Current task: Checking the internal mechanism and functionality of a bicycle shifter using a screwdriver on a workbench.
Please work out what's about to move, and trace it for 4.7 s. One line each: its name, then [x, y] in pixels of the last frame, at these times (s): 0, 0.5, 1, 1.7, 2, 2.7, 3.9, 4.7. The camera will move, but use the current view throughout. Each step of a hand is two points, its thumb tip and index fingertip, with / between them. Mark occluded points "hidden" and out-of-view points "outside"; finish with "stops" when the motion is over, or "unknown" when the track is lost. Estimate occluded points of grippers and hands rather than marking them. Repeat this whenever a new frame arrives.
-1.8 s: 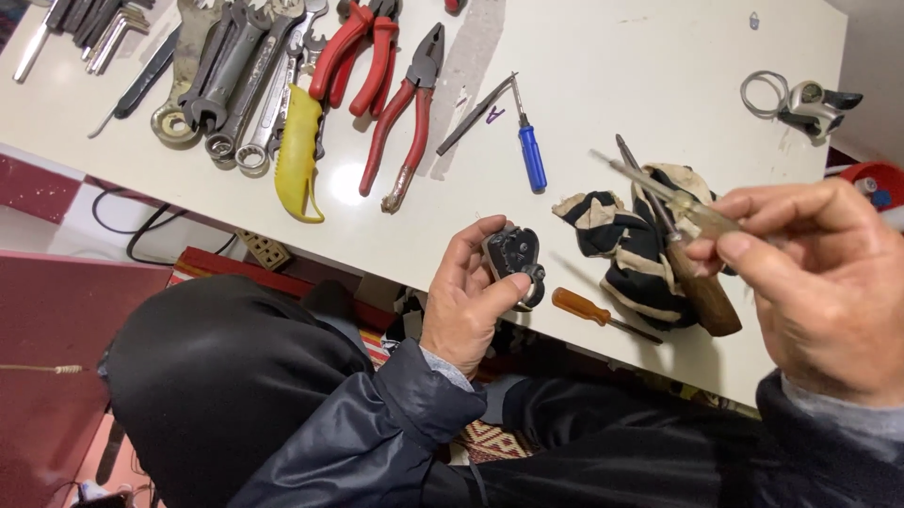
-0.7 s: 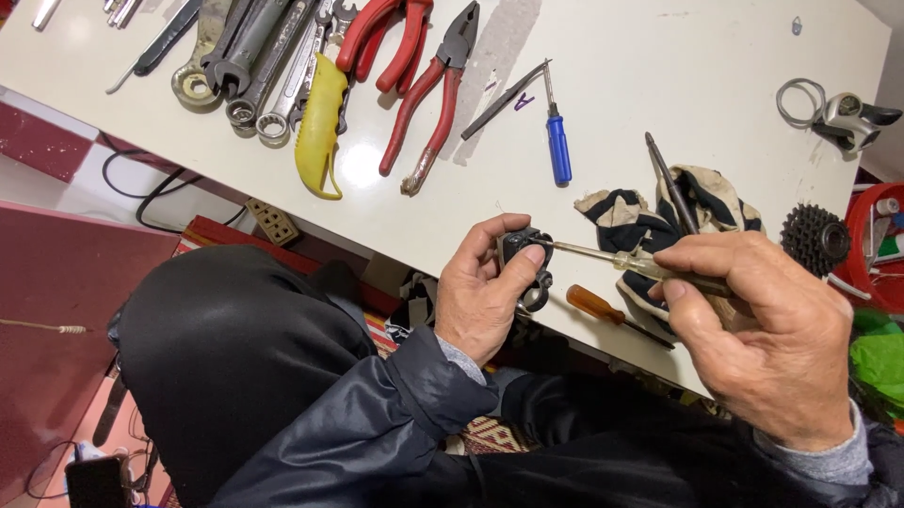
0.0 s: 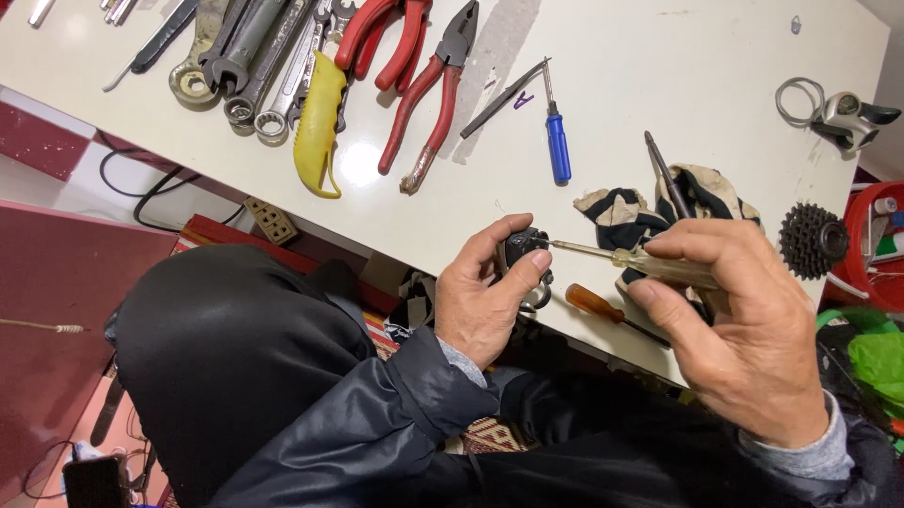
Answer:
clear-handled tester screwdriver: [643, 262] [637, 264] [633, 270] [627, 278] [628, 282] [618, 272] [630, 303] [626, 316]
left hand: [542, 259]/[527, 219] [543, 261]/[527, 221] [544, 262]/[532, 226] [544, 264]/[536, 232] [546, 265]/[540, 236] [548, 265]/[542, 235] [523, 249]/[532, 215] [529, 255]/[541, 221]
right hand: [641, 281]/[654, 245] [654, 265]/[666, 238] [649, 272]/[641, 264] [629, 282]/[632, 272] [620, 290]/[627, 280] [611, 284]/[628, 266] [623, 313]/[625, 290] [608, 324]/[610, 297]

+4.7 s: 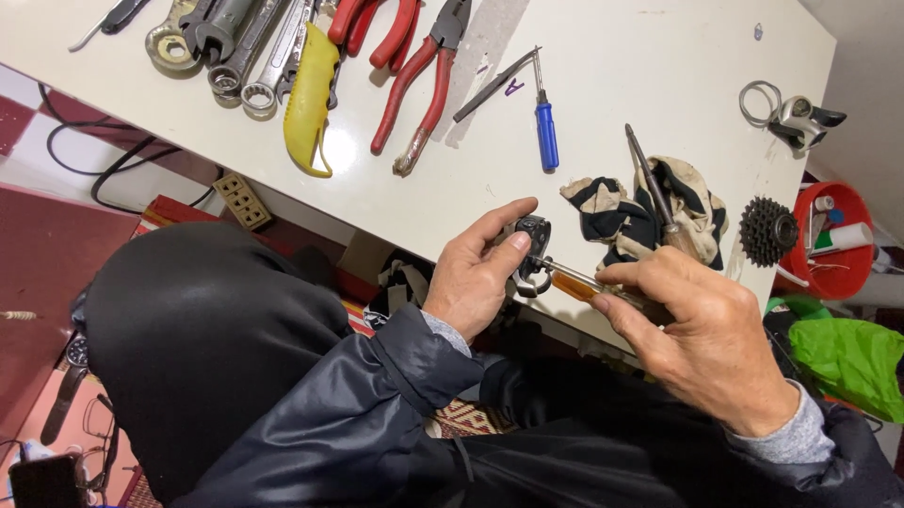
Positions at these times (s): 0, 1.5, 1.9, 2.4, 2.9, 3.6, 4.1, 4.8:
clear-handled tester screwdriver: [617, 292] [626, 293] [628, 291] [613, 287] [624, 291] [606, 159] [603, 164] [598, 174]
blue-handled screwdriver: [544, 119] [544, 119] [544, 119] [544, 119] [544, 119] [544, 119] [545, 110] [649, 252]
left hand: [523, 236]/[533, 204] [531, 245]/[540, 216] [532, 244]/[539, 215] [532, 245]/[540, 215] [534, 247]/[540, 217] [518, 217]/[512, 194] [517, 222]/[522, 195] [509, 224]/[513, 193]
right hand: [601, 300]/[602, 275] [604, 301]/[628, 293] [602, 300]/[633, 291] [607, 288]/[619, 293] [603, 301]/[627, 290] [607, 175]/[606, 150] [528, 124]/[558, 102] [668, 273]/[648, 238]

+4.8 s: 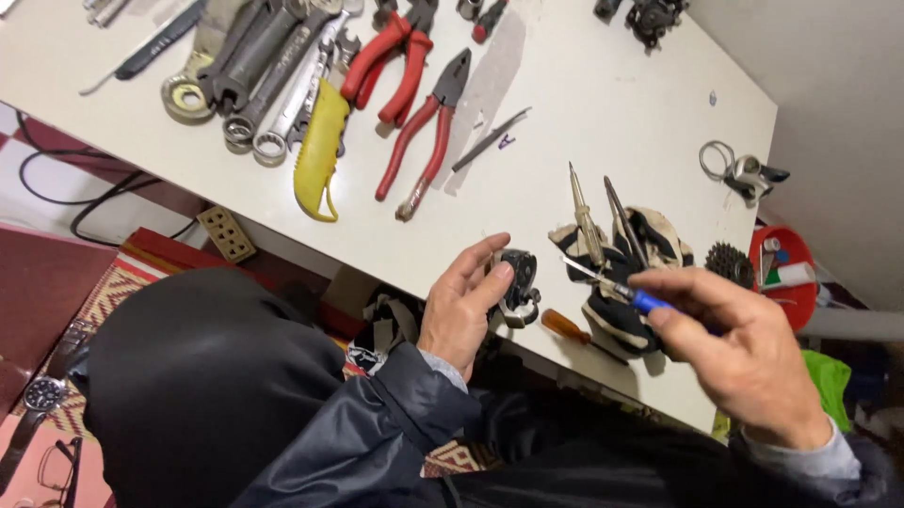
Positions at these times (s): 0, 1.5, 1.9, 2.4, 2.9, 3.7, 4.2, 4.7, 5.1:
black and silver bicycle shifter: [517, 284] [522, 295] [522, 295] [522, 297] [525, 303] [522, 304] [524, 305] [523, 309] [526, 302]
blue-handled screwdriver: [636, 296] [619, 323] [612, 326] [609, 318] [605, 313] [594, 302] [594, 306] [593, 313] [616, 322]
left hand: [507, 267]/[507, 236] [521, 280]/[520, 245] [519, 279]/[521, 248] [522, 285]/[522, 249] [529, 292]/[536, 264] [529, 293]/[541, 270] [532, 298]/[543, 276] [534, 300]/[543, 280] [539, 306]/[541, 264]
right hand: [655, 316]/[634, 283] [622, 329]/[608, 305] [618, 334]/[602, 312] [627, 321]/[609, 295] [610, 320]/[608, 314] [609, 303]/[611, 298] [602, 309]/[606, 295] [603, 321]/[605, 307] [603, 334]/[613, 311]

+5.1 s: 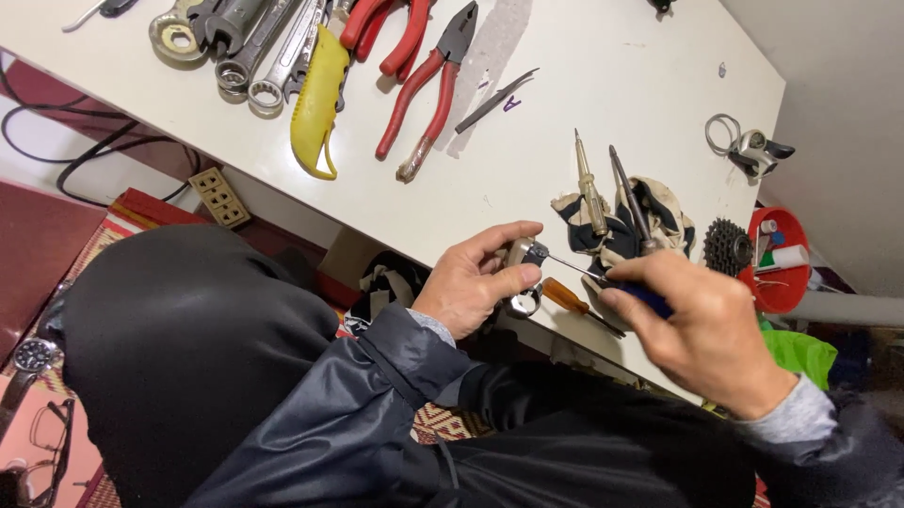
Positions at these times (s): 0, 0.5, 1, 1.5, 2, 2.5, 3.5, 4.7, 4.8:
black and silver bicycle shifter: [525, 270] [530, 264] [539, 257] stops
blue-handled screwdriver: [617, 286] [614, 290] [606, 296] [602, 300] [605, 307] [609, 296] [616, 297] [594, 305] [609, 310]
left hand: [538, 273]/[542, 232] [542, 279]/[537, 221] [550, 277]/[543, 213] [553, 278]/[541, 217] stops
right hand: [603, 301]/[613, 277] [605, 303]/[609, 287] [611, 308]/[616, 294] [609, 309]/[614, 298] [602, 316]/[604, 307] [611, 308]/[622, 294] [604, 305]/[620, 291] [607, 314]/[598, 308] [614, 296]/[591, 301]

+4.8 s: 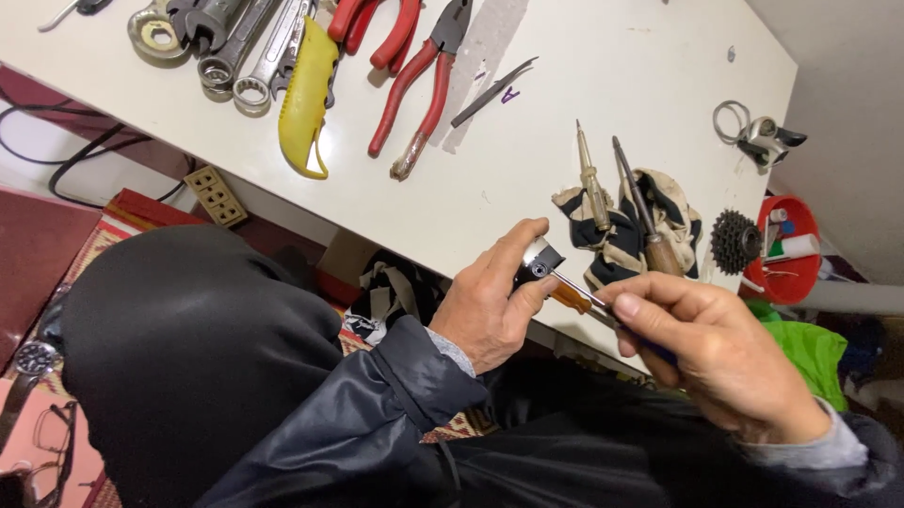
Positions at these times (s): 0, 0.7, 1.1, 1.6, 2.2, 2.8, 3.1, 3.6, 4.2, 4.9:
blue-handled screwdriver: [612, 313] [622, 308] [623, 316] [624, 318] [610, 311] [606, 310] [624, 329] [624, 339] [623, 328] [622, 300]
left hand: [550, 282]/[541, 222] [552, 280]/[542, 220] [552, 280]/[543, 218] [551, 277]/[544, 218] [552, 278]/[545, 224] [553, 279]/[545, 223] [551, 283]/[543, 222] [555, 288]/[546, 225] [554, 282]/[544, 221] [538, 257]/[525, 199]
right hand: [618, 299]/[593, 303] [606, 319]/[616, 302] [604, 324]/[617, 307] [601, 329]/[614, 312] [606, 322]/[614, 306] [604, 319]/[618, 304] [626, 304]/[601, 308] [623, 317]/[603, 314] [603, 347]/[606, 318] [624, 324]/[612, 292]

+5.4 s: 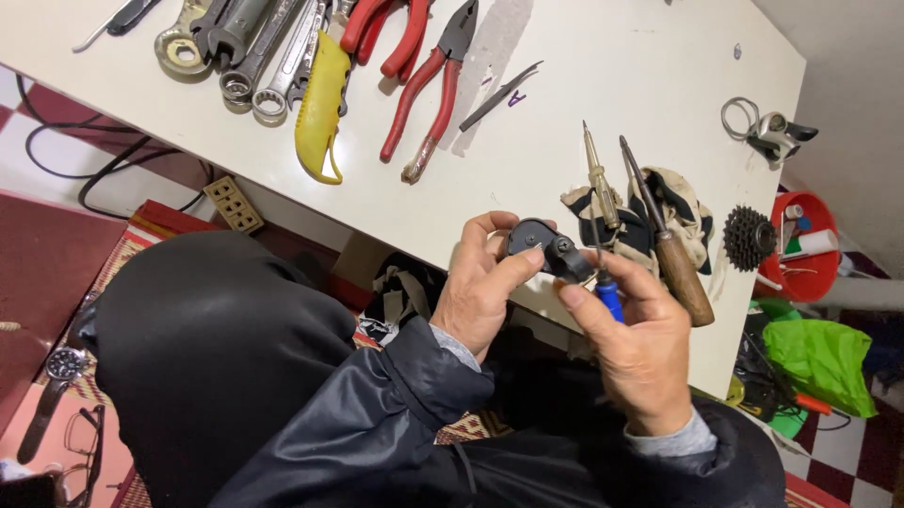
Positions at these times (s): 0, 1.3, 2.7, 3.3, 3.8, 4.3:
black and silver bicycle shifter: [544, 248] [514, 238] [521, 242] [528, 247] [522, 248] [514, 252]
blue-handled screwdriver: [606, 286] [627, 306] [612, 305] [615, 295] [593, 307] [582, 298]
right hand: [567, 292]/[587, 255] [606, 307]/[617, 284] [598, 305]/[609, 287] [609, 296]/[610, 283] [600, 289]/[586, 300] [592, 298]/[587, 330]

